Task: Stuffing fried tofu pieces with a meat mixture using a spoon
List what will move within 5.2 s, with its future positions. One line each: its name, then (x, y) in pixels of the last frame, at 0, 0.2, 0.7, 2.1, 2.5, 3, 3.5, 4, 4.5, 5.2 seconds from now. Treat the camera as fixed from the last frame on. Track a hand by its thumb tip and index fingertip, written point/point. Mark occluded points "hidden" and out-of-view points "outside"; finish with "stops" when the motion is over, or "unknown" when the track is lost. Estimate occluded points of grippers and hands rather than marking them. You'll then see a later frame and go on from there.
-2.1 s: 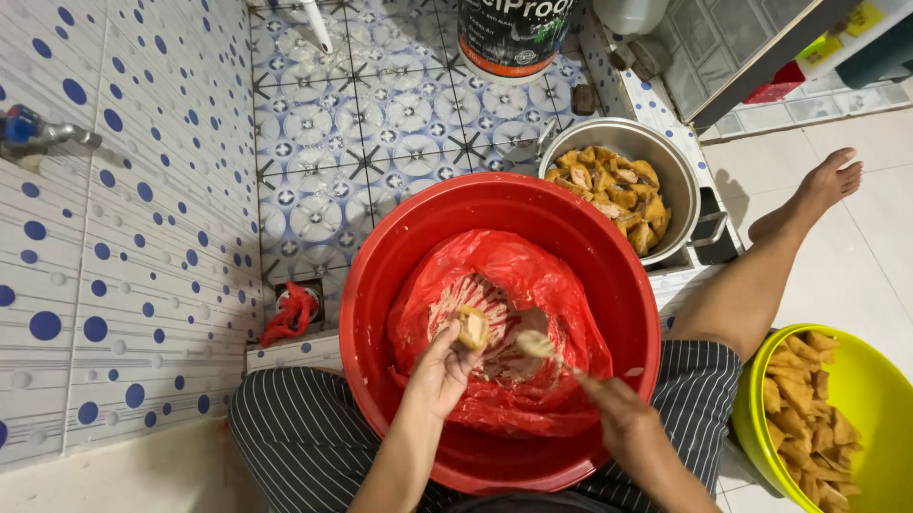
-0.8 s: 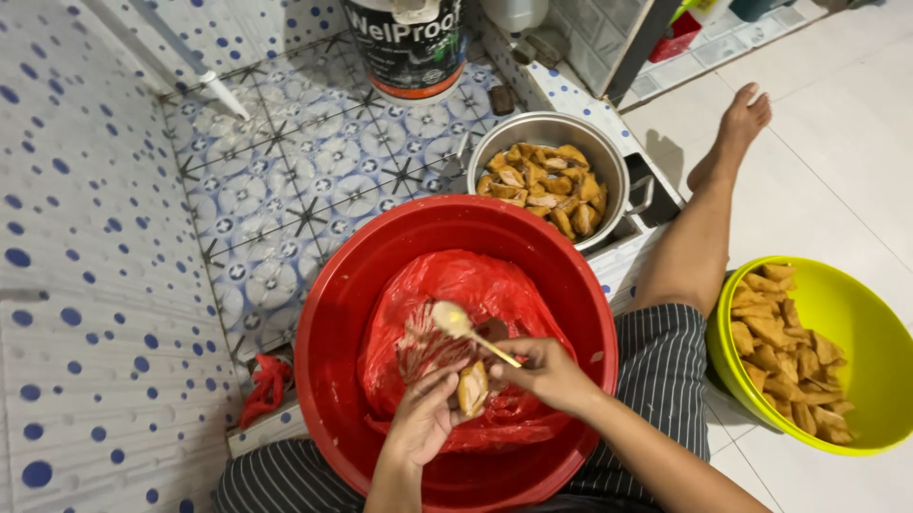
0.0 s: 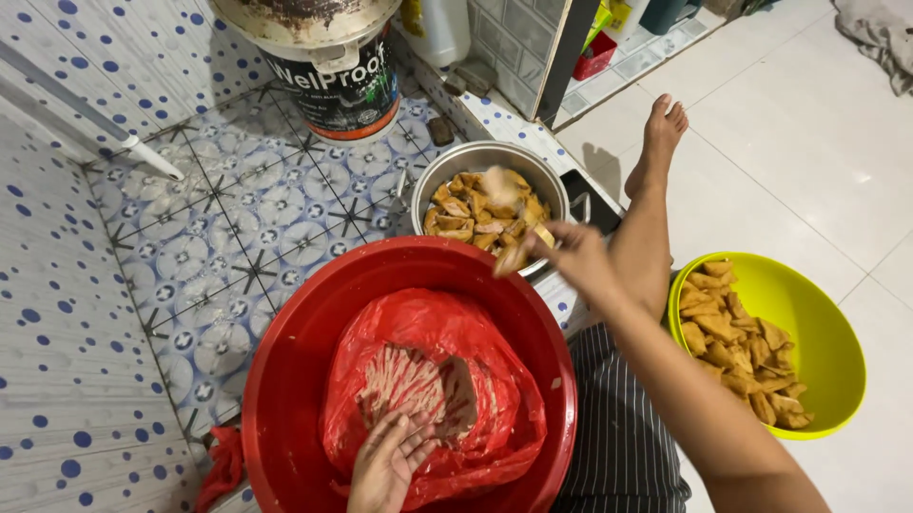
metal spoon: (516, 205) (542, 192) (571, 190) (698, 289) (469, 380) (440, 389) (430, 394) (414, 381) (415, 378) hidden
fried tofu piece: (519, 252) (533, 208) (536, 207) hidden hidden hidden hidden hidden hidden hidden
fried tofu piece: hidden hidden hidden (668, 317) (475, 436) (437, 440) (436, 444) (419, 428) (417, 429) (391, 416)
left hand: (403, 420)/(412, 403) (401, 420)/(410, 405) (405, 419)/(411, 406) (414, 418)/(412, 403) (478, 455)/(462, 407) (446, 456)/(422, 411) (425, 446)/(429, 421) (420, 436)/(421, 419) (411, 440)/(410, 407) (397, 435)/(385, 405)
right hand: (527, 244)/(523, 240) (551, 213)/(550, 211) (567, 213)/(573, 223) (673, 321)/(680, 315) (485, 431)/(482, 425) (447, 443)/(442, 432) (451, 442)/(440, 436) (423, 446)/(421, 417) (437, 430)/(425, 410) (468, 397)/(473, 405)

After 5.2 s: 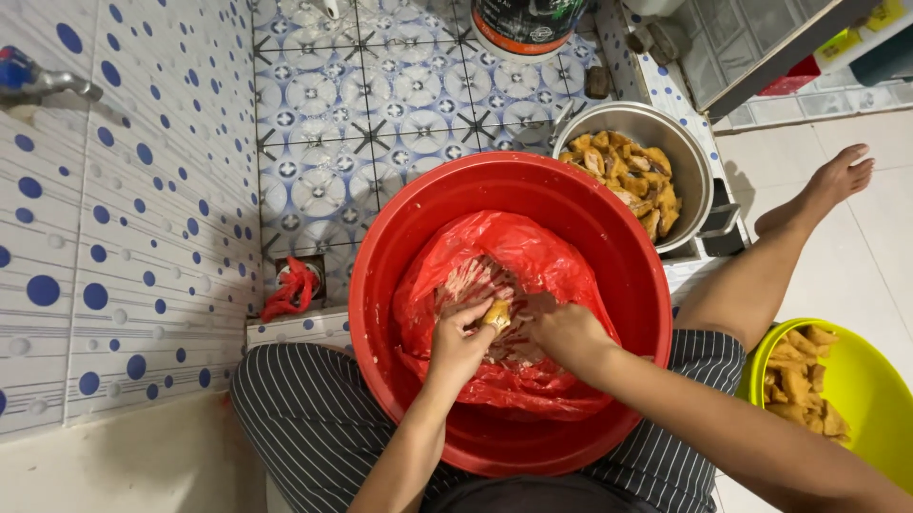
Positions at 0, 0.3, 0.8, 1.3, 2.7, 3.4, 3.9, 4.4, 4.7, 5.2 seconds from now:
metal spoon: hidden hidden hidden (551, 309) (521, 339) (536, 337) (527, 350) (536, 335) (548, 318) (523, 331)
left hand: (497, 333)/(493, 303) (497, 331)/(490, 301) (493, 334)/(488, 304) (482, 320)/(473, 295) (470, 322)/(477, 314) (487, 325)/(480, 292) (492, 329)/(486, 300) (493, 330)/(491, 312) (498, 332)/(498, 314) (478, 316)/(480, 312)
right hand: (553, 335)/(552, 344) (537, 327)/(540, 331) (529, 347)/(529, 332) (587, 332)/(572, 325) (564, 381)/(543, 350) (572, 375)/(555, 350) (566, 379)/(547, 363) (581, 368)/(558, 341) (599, 352)/(574, 319) (566, 374)/(551, 347)

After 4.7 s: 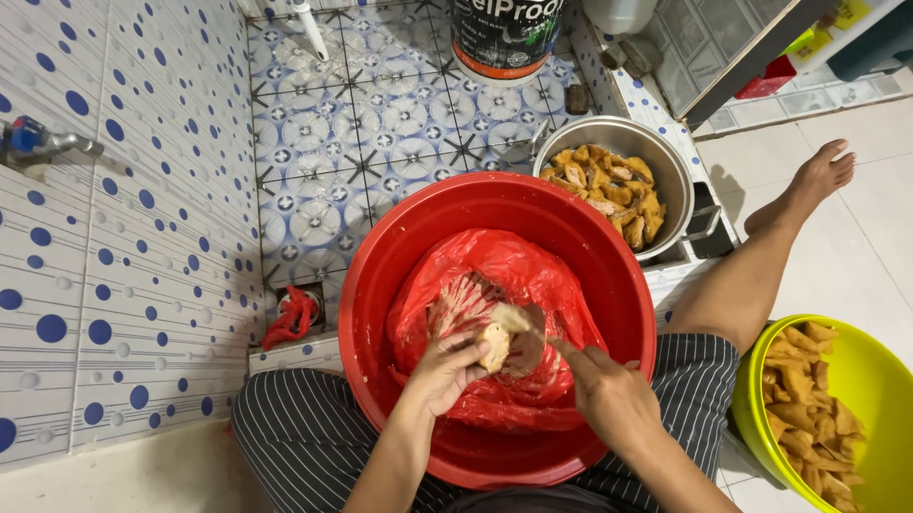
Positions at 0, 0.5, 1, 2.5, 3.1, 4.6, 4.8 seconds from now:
metal spoon: (532, 331) (511, 346) (512, 363) (532, 315) (515, 313) (821, 288) (846, 378)
left hand: (487, 348)/(487, 330) (467, 333)/(469, 329) (462, 330)/(473, 328) (485, 343)/(499, 333) (484, 334)/(513, 352) (453, 338)/(460, 334) (448, 336)/(458, 335)
right hand: (584, 362)/(557, 331) (556, 386)/(537, 360) (558, 404)/(535, 374) (541, 357)/(534, 326) (536, 357)/(535, 341) (797, 314)/(797, 312) (823, 404)/(830, 398)

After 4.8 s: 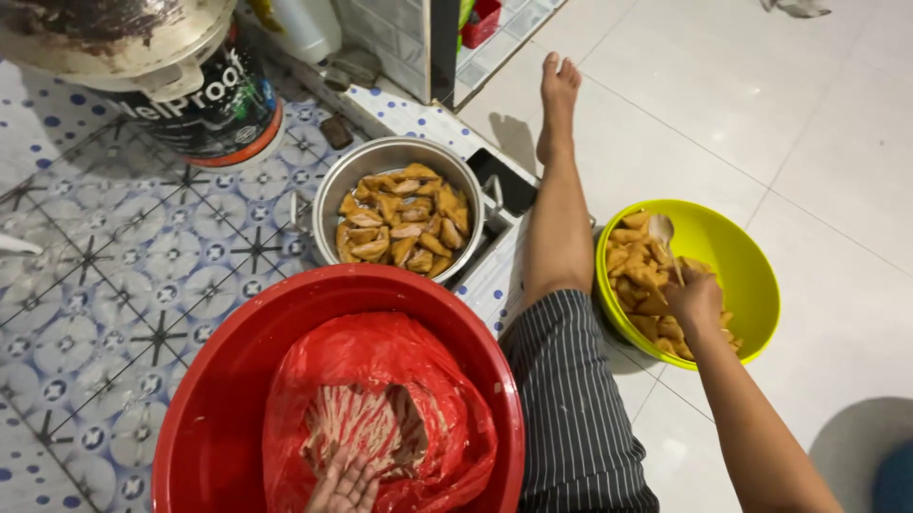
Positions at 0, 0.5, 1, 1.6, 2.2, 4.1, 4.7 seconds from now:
metal spoon: (669, 252) (674, 270) (431, 375) (358, 436) (348, 430) (394, 365) hidden
fried tofu piece: hidden hidden (443, 421) (378, 480) (374, 462) (391, 430) (354, 444)
left hand: (332, 464)/(346, 448) (327, 472)/(339, 451) (390, 481)/(364, 441) (381, 477)/(371, 454) (371, 456)/(370, 448) (385, 441)/(383, 416) (347, 461)/(341, 430)
right hand: (667, 286)/(670, 275) (660, 293)/(670, 286) (453, 411)/(446, 396) (372, 494)/(370, 463) (378, 474)/(370, 455) (474, 57)/(487, 64) (446, 406)/(407, 393)

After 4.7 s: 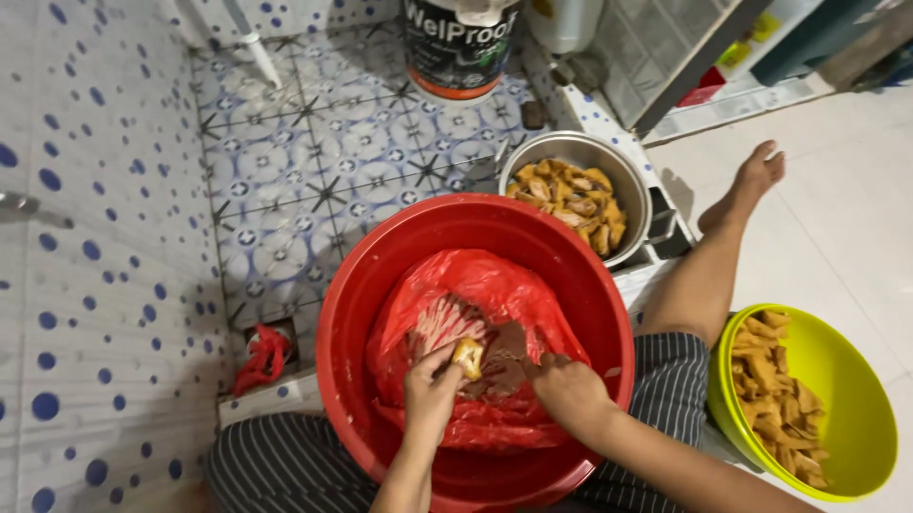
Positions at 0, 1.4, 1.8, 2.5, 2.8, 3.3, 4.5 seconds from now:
metal spoon: hidden (515, 334) (493, 304) (279, 424) (294, 427) (449, 298) (484, 366)
fried tofu piece: (468, 358) (438, 339) (431, 344) (433, 334) (432, 331) (430, 347) (454, 361)
left hand: (459, 366)/(460, 342) (433, 353)/(428, 335) (424, 353)/(418, 339) (426, 342)/(422, 328) (424, 338)/(419, 326) (426, 356)/(417, 339) (441, 366)/(445, 366)
right hand: (549, 374)/(521, 346) (547, 346)/(545, 357) (560, 394)/(543, 370) (759, 139)/(773, 134) (765, 135)/(777, 138) (671, 217)/(651, 218) (538, 407)/(508, 373)

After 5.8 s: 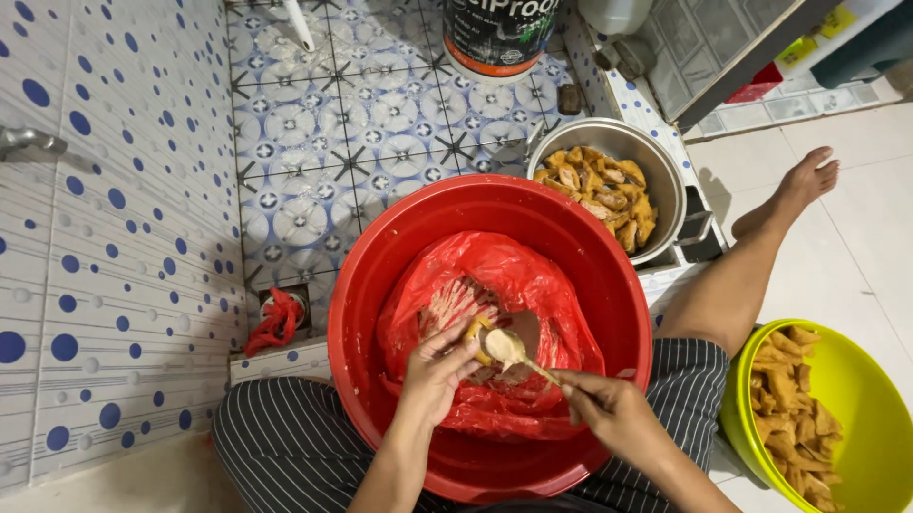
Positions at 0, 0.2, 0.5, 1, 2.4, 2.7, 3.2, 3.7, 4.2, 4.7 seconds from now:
metal spoon: (525, 361) (523, 368) (532, 378) (537, 357) (523, 368) (547, 352) (531, 362) (520, 326) (498, 335) (695, 163)
fried tofu piece: (481, 341) (493, 352) (483, 346) (499, 360) (469, 343) (474, 341) (496, 369) (497, 373) (503, 375) (671, 195)
left hand: (475, 350)/(469, 321) (487, 361)/(482, 331) (473, 353)/(470, 332) (490, 363)/(492, 352) (451, 337)/(460, 332) (458, 337)/(468, 330) (486, 362)/(487, 350) (485, 359)/(500, 345) (485, 357)/(504, 361) (480, 347)/(482, 336)
right hand: (568, 396)/(552, 376) (565, 398)/(545, 378) (575, 399)/(551, 385) (576, 386)/(554, 360) (578, 418)/(547, 381) (589, 405)/(575, 368) (588, 395)/(558, 363) (528, 390)/(528, 333) (526, 378)/(521, 361) (675, 200)/(683, 197)

